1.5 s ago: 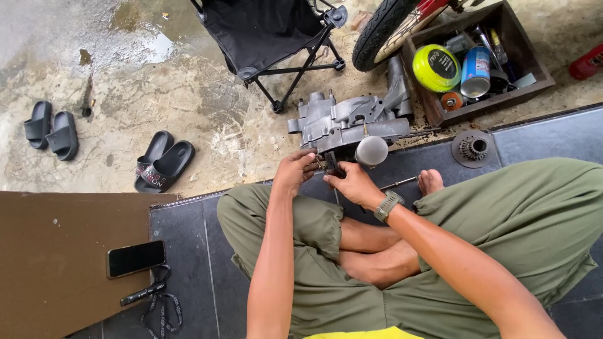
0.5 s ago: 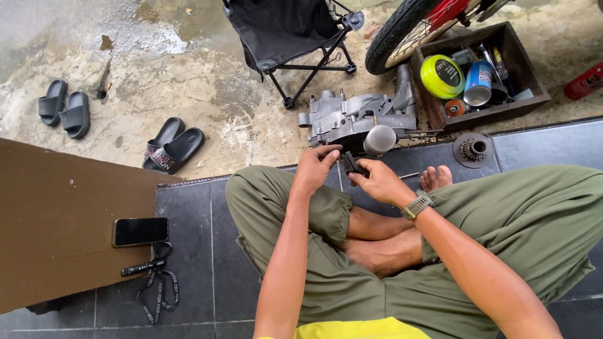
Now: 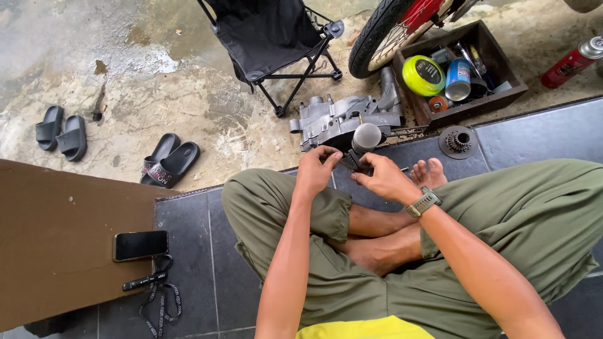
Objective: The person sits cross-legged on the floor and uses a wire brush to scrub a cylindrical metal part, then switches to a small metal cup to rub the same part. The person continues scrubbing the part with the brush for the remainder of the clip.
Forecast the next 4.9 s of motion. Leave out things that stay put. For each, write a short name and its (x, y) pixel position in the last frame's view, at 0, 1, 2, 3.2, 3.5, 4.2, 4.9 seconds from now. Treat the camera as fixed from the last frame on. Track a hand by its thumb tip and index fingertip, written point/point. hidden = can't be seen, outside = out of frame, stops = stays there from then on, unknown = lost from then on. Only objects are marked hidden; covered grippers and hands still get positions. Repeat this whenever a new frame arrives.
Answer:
black-handled wire brush: (359, 163) (370, 151) (360, 158) (356, 157) (351, 157) stops
right hand: (356, 174)/(357, 170) (365, 163)/(365, 159) (360, 166)/(359, 160) (351, 167)/(355, 170) (348, 166)/(349, 172) (342, 168)/(347, 173) (344, 170)/(350, 172)

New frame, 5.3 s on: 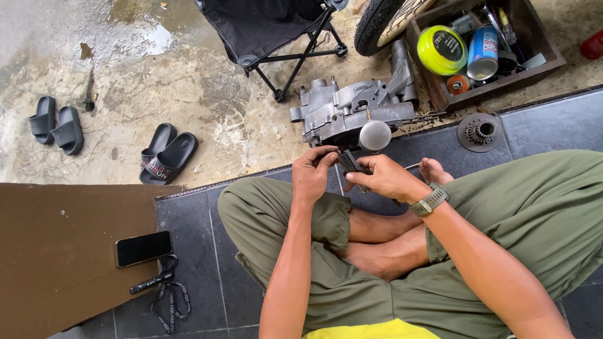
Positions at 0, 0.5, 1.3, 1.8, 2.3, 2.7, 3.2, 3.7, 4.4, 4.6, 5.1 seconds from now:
left hand: (332, 152)/(334, 147) (328, 151)/(333, 145) (331, 156)/(337, 144) (333, 155)/(338, 147) (333, 157)/(335, 143) (328, 152)/(331, 146) (328, 152)/(335, 145) (331, 153)/(337, 145) (331, 155)/(335, 144) (332, 155)/(332, 139) (323, 148)/(324, 139)
right hand: (345, 174)/(350, 181) (347, 174)/(350, 178) (355, 174)/(353, 178) (358, 173)/(354, 180) (352, 169)/(348, 170) (348, 170)/(346, 170) (348, 171)/(347, 170) (347, 170)/(348, 171) (349, 172)/(350, 174) stops

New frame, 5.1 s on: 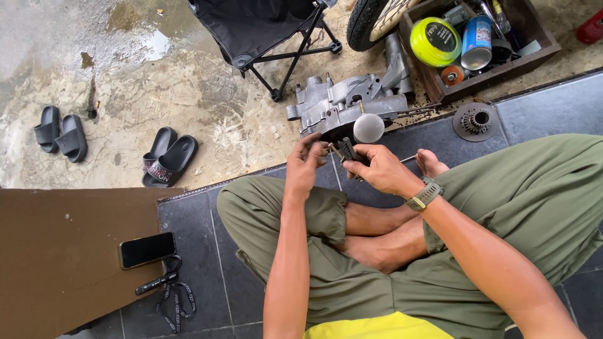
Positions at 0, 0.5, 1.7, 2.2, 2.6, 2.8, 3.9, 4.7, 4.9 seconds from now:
black-handled wire brush: (349, 152) (348, 152) (347, 152) (346, 151) (349, 151) (351, 150) (353, 150) (364, 173) (365, 175)
long brass-colored bolt: (344, 161) (343, 161) (343, 161) (343, 161) (345, 159) (345, 158) (346, 159) (361, 170) (364, 173)
left hand: (318, 144)/(319, 134) (316, 142)/(316, 135) (327, 148)/(322, 130) (333, 150)/(324, 132) (322, 147)/(325, 130) (327, 148)/(323, 132) (334, 149)/(331, 134) (312, 148)/(310, 142) (314, 145)/(314, 141)
right hand: (347, 164)/(347, 171) (348, 162)/(350, 175) (344, 164)/(352, 178) (345, 165)/(351, 177) (349, 162)/(353, 178) (349, 160)/(354, 175) (349, 158)/(355, 174) (368, 181)/(371, 172) (368, 179)/(367, 174)

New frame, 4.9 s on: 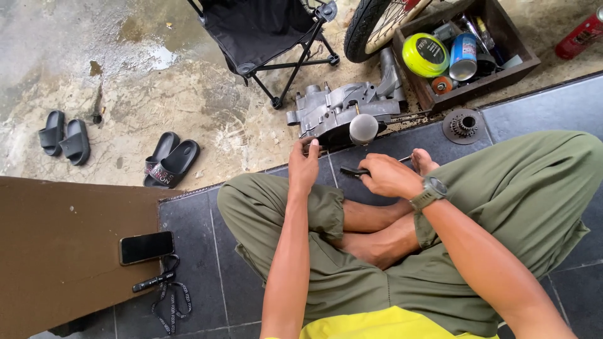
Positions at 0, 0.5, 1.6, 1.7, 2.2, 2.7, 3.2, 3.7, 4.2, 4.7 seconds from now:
black-handled wire brush: (360, 172) (404, 129) (396, 131) (408, 112) (389, 115) (398, 111) (387, 120) (392, 115) (404, 103) (406, 101)
left hand: (313, 143)/(312, 139) (352, 151)/(339, 125) (374, 145)/(353, 122) (377, 146)/(353, 121) (375, 154)/(352, 121) (376, 147)/(354, 117) (375, 144)/(354, 117) (378, 140)/(355, 111) (381, 140)/(361, 101) (380, 135)/(364, 103)
right hand: (363, 176)/(362, 172) (395, 131)/(391, 118) (377, 136)/(374, 130) (390, 121)/(388, 115) (373, 128)/(371, 122) (383, 118)/(385, 114) (370, 135)/(373, 131) (375, 129)/(376, 127) (385, 115)/(388, 118) (383, 112)/(388, 115)

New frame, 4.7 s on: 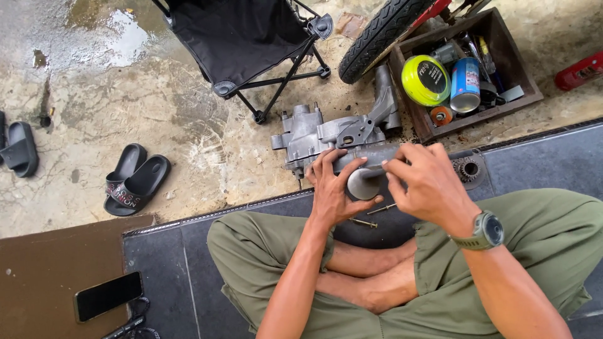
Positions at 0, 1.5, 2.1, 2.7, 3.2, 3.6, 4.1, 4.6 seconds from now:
black-handled wire brush: (415, 165) (379, 184) (410, 165) (407, 172) (381, 180) (402, 172) (402, 175) (392, 185)
right hand: (387, 175)/(392, 177) (363, 196)/(366, 195) (384, 173)/(389, 173) (380, 180)/(383, 179) (366, 191)/(362, 184) (376, 182)/(380, 181) (374, 185)/(376, 181) (368, 189)/(363, 181)

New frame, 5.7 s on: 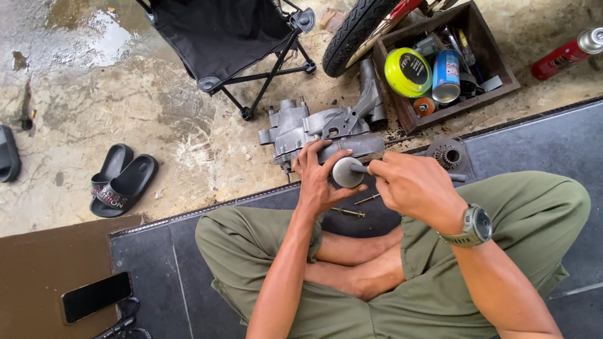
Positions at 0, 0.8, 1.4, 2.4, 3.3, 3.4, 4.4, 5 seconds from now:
black-handled wire brush: (403, 173) (397, 173) (406, 174) (404, 172) (402, 170) (414, 159) (378, 138) (405, 132)
left hand: (364, 188)/(350, 152) (364, 189)/(350, 151) (366, 190)/(352, 152) (366, 188)/(352, 153) (366, 189)/(352, 150) (366, 190)/(342, 149) (365, 187)/(328, 154) (365, 188)/(330, 153)
right hand: (382, 175)/(375, 172) (374, 175)/(368, 171) (385, 176)/(376, 175) (381, 175)/(378, 177) (379, 172)/(374, 172) (383, 159)/(380, 161) (361, 145)/(358, 146) (381, 140)/(381, 141)

